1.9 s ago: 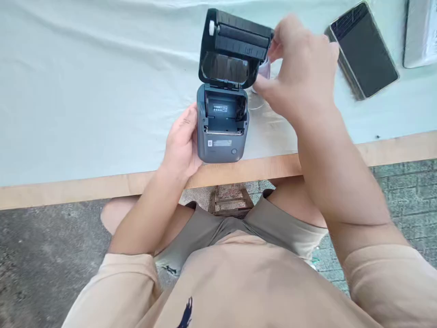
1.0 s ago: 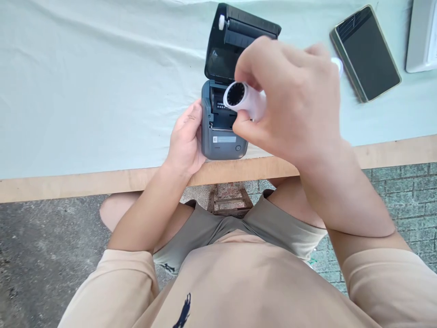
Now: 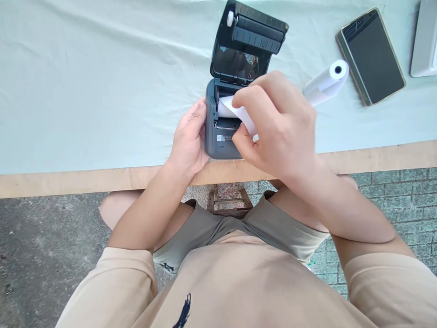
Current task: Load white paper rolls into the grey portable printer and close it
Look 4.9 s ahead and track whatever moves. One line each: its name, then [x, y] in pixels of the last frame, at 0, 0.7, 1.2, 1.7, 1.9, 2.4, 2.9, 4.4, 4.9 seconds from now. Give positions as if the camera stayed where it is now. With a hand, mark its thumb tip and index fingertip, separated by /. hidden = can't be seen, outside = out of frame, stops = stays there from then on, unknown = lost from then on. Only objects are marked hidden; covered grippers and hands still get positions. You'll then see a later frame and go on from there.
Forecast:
grey portable printer: [225, 122] [230, 118] [230, 117] [236, 121] [239, 119] [237, 122] [236, 121] [233, 118] [234, 118]
white paper roll with wide black core: [232, 108] [233, 106] [231, 108] [239, 112] [239, 121] [236, 142] [236, 146] [306, 72] [278, 84]
left hand: [204, 97]/[221, 107] [201, 98]/[219, 92] [216, 120]/[208, 78] [235, 137]/[214, 81] [235, 141]/[213, 81] [221, 115]/[221, 89] [201, 99]/[228, 103] [203, 97]/[227, 100] [203, 98]/[227, 99]
right hand: [255, 120]/[237, 117] [233, 142]/[236, 145] [231, 147]/[228, 131] [284, 97]/[300, 31] [287, 99]/[267, 84] [245, 117]/[245, 86] [246, 133]/[249, 75] [295, 85]/[299, 69] [267, 105]/[276, 74]

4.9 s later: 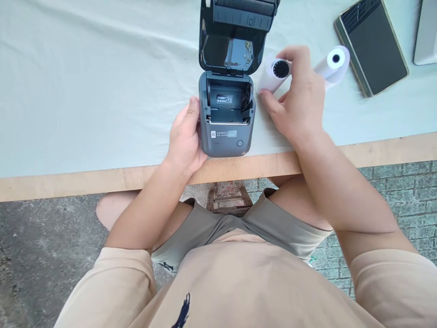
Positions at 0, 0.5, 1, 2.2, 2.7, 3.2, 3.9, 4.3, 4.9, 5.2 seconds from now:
white paper roll with narrow core: [331, 67] [324, 75] [315, 56] [227, 105] [231, 111] [232, 138] [230, 142] [228, 135] [237, 116] [241, 104]
left hand: [193, 94]/[219, 95] [193, 92]/[219, 95] [193, 92]/[219, 97] [219, 119]/[202, 75] [222, 134]/[203, 80] [228, 132]/[210, 81] [193, 92]/[211, 74] [199, 96]/[203, 76] [205, 97]/[217, 83] [200, 95]/[212, 81]
right hand: [262, 100]/[270, 67] [314, 87]/[334, 61] [293, 84]/[337, 15] [221, 139]/[225, 140] [284, 50]/outside [245, 103]/[239, 94] [240, 113]/[237, 89] [244, 113]/[260, 86] [247, 118]/[239, 105] [252, 117]/[236, 94]

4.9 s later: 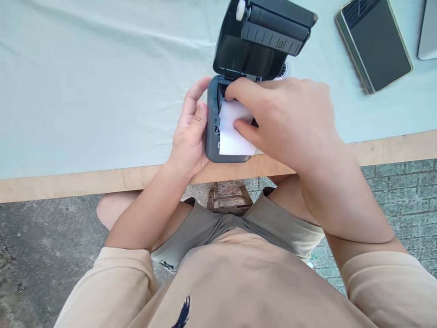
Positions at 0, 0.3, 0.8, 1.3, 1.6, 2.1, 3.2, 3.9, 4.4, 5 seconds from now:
white paper roll with wide black core: [285, 69] [285, 69] [285, 69] [285, 69] [269, 81] [299, 59] [228, 102] [234, 108] [228, 135] [232, 135]
white paper roll with narrow core: [235, 115] [238, 103] [344, 45] [310, 72] stops
left hand: [202, 96]/[214, 81] [196, 94]/[209, 79] [192, 90]/[204, 75] [190, 89]/[204, 75] [191, 89]/[205, 75] [194, 88]/[205, 75] [192, 91]/[204, 74] [227, 135]/[207, 76] [212, 120]/[202, 77] [192, 92]/[198, 71]
right hand: [245, 117]/[237, 104] [250, 115]/[233, 92] [321, 65]/[336, 40] [295, 70]/[317, 28] [272, 84]/[267, 64] [286, 86]/[289, 17] [240, 131]/[231, 142] [298, 51]/outside [244, 97]/[246, 66] [239, 111]/[244, 69]

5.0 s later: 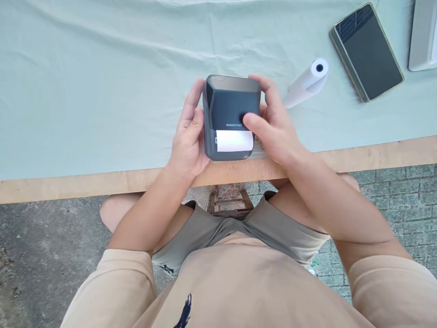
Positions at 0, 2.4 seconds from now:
white paper roll with wide black core: [234, 140] [397, 25]
left hand: [198, 101]/[204, 81] [199, 100]/[219, 107]
right hand: [241, 118]/[246, 80] [365, 41]/[383, 28]

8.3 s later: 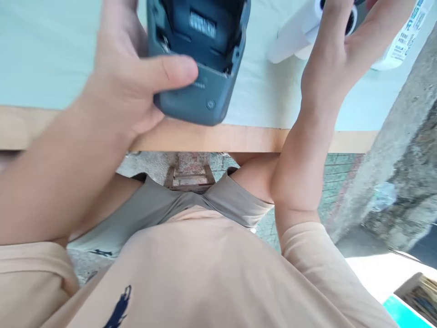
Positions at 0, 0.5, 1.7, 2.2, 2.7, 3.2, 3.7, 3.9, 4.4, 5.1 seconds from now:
grey portable printer: hidden [198, 42] [198, 43] [188, 48] [196, 41] [204, 45] [198, 46] [195, 39] [206, 55] [201, 50]
white paper roll with wide black core: [343, 20] hidden [345, 1] stops
white paper roll with narrow core: [297, 33] [297, 33] hidden [205, 20] [195, 8] [209, 30] [202, 31] [195, 27] [209, 49] [197, 92]
right hand: outside [336, 16]/outside unknown

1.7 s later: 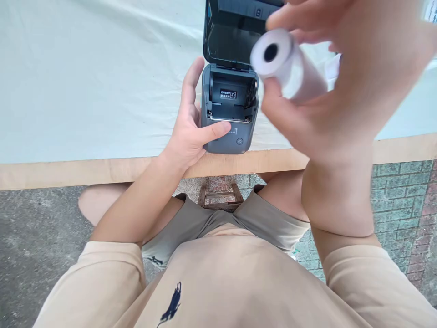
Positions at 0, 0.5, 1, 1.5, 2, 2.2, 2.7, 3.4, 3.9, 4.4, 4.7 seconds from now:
white paper roll with narrow core: [287, 68] [233, 98] [228, 96] [236, 102] [232, 105] [228, 104] [236, 110] [230, 136] stops
left hand: [231, 132]/[202, 58] [233, 136]/[207, 58] [229, 125]/[200, 56] [234, 135]/[206, 57] [229, 126]/[206, 61] [207, 111]/[211, 62] [229, 132]/[214, 65] [224, 105]/[211, 66] [221, 106]/[209, 65] [217, 112]/[207, 67] [220, 107]/[209, 64]
right hand: [268, 86]/[245, 24] [248, 104]/[223, 73] [263, 100]/[238, 99] [263, 103]/[253, 87] [246, 110]/[242, 113] [247, 125]/[239, 123] [300, 63]/[301, 3] [238, 103]/[247, 73] [199, 270]/[193, 265] [203, 280]/[202, 269] [196, 260]/[191, 247]

